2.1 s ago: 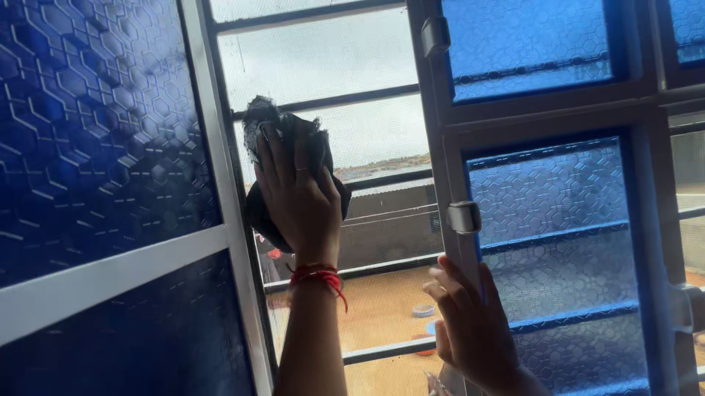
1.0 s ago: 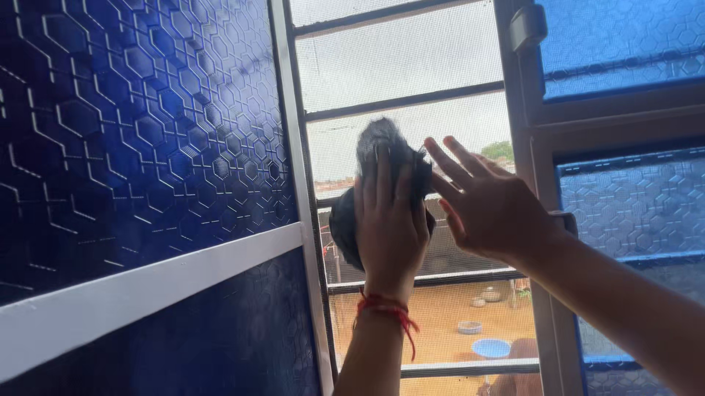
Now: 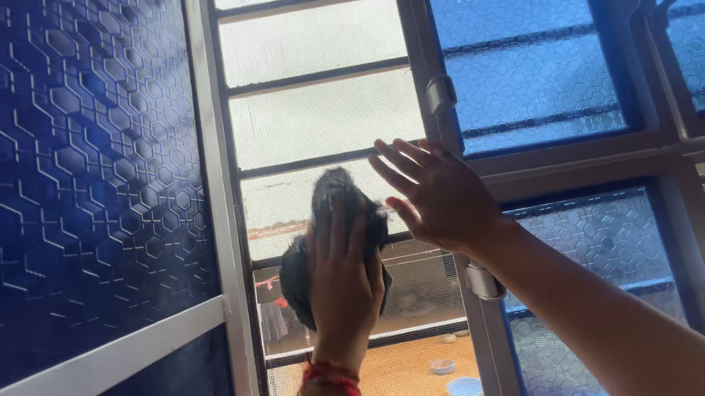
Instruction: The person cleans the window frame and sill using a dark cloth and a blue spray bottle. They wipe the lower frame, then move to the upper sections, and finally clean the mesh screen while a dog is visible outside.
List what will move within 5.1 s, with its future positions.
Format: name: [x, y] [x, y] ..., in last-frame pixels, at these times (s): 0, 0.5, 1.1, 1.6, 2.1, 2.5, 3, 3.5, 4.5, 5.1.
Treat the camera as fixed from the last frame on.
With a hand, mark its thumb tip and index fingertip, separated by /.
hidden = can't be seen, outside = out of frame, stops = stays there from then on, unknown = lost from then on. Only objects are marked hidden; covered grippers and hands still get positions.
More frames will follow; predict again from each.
dark cloth: [336, 247] [271, 114] [331, 184] [328, 342] [267, 246] [361, 375] [362, 326] outside [368, 233] [351, 256]
left hand: [370, 239]/[361, 201] [296, 95]/[268, 72] [357, 168]/[343, 135] [354, 329]/[318, 301] [294, 233]/[260, 203] [391, 364]/[376, 319] [299, 309]/[312, 293] [376, 388]/[389, 349] [305, 364]/[301, 315] [283, 374]/[267, 321]
right hand: [386, 203]/[371, 158] [392, 184]/[374, 140] [402, 179]/[387, 142] [392, 198]/[381, 160] [370, 235]/[362, 190] [359, 287]/[340, 247] [332, 290]/[314, 246] outside [330, 239]/[311, 201] [319, 288]/[300, 254]

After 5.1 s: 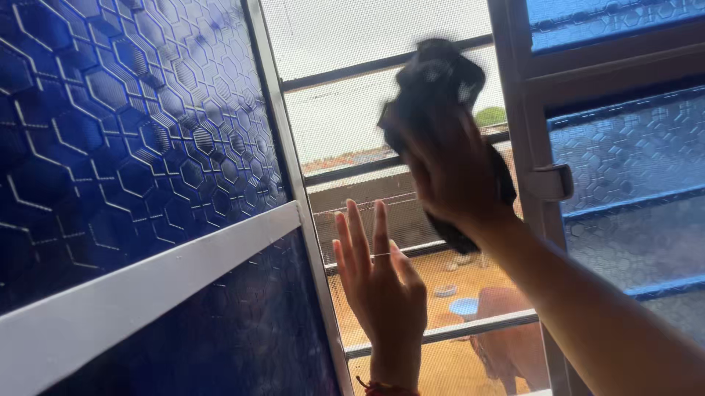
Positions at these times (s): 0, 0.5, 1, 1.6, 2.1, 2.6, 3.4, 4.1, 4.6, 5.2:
dark cloth: [444, 137] [486, 375] [470, 295] [453, 173] [426, 139] [471, 324] [457, 277] [416, 97] [426, 142] [419, 7]
left hand: [390, 245]/[373, 202] [420, 236]/[407, 201] [415, 231]/[413, 211] [381, 142]/[382, 128] [396, 126]/[378, 101] [451, 305]/[443, 293] [433, 267]/[418, 248] [385, 79]/[371, 57] [398, 128]/[381, 109] outside
right hand: [409, 173]/[391, 140] [448, 382]/[437, 332] [458, 264]/[464, 195] [441, 136]/[449, 83] [397, 115]/[404, 83] [451, 316]/[464, 287] [442, 272]/[445, 243] [401, 83]/[407, 48] [418, 127]/[418, 98] outside

